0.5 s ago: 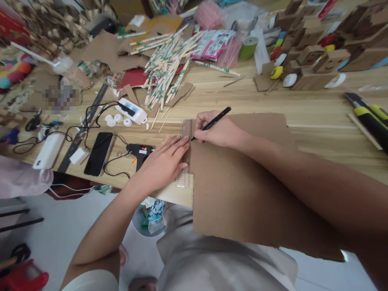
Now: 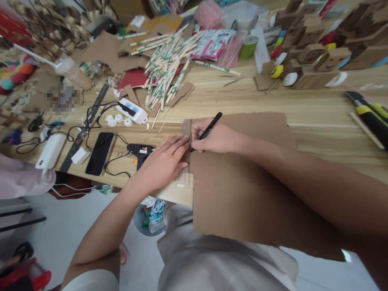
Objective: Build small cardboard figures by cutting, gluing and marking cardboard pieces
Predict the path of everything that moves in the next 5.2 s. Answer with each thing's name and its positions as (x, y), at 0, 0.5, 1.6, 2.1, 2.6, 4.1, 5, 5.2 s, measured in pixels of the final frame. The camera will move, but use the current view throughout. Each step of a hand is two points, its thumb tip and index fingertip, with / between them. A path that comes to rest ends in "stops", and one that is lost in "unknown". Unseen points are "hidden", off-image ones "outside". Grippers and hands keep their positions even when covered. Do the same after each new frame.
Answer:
black marker pen: (207, 132) (205, 135) (255, 94) (250, 106) (256, 100) (253, 102) (216, 120) (215, 119)
clear plastic ruler: (185, 153) (185, 153) (185, 188) (178, 204) (177, 205) (177, 220) (188, 154) (186, 153)
left hand: (182, 160)/(190, 145) (183, 160)/(190, 145) (191, 204)/(191, 177) (187, 224)/(184, 194) (158, 211)/(179, 197) (167, 216)/(185, 206) (173, 163)/(192, 151) (172, 163)/(192, 151)
right hand: (195, 147)/(194, 143) (196, 151)/(195, 148) (194, 107)/(219, 121) (190, 121)/(218, 131) (192, 117)/(220, 127) (192, 119)/(220, 128) (195, 121)/(203, 127) (194, 122)/(203, 127)

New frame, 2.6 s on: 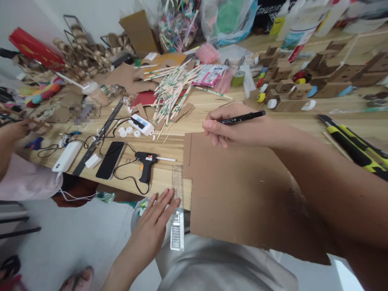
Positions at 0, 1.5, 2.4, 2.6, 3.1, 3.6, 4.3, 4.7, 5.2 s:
black marker pen: (235, 120) (234, 122) (212, 134) stops
clear plastic ruler: (177, 208) (176, 220) (188, 163) stops
left hand: (158, 214)/(179, 199) (167, 218)/(183, 207) (174, 170)/(192, 160) (174, 170)/(192, 160) (175, 171)/(190, 161) (187, 164)/(192, 152) stops
right hand: (190, 131)/(212, 139) (191, 132)/(212, 140) (194, 135)/(201, 139) stops

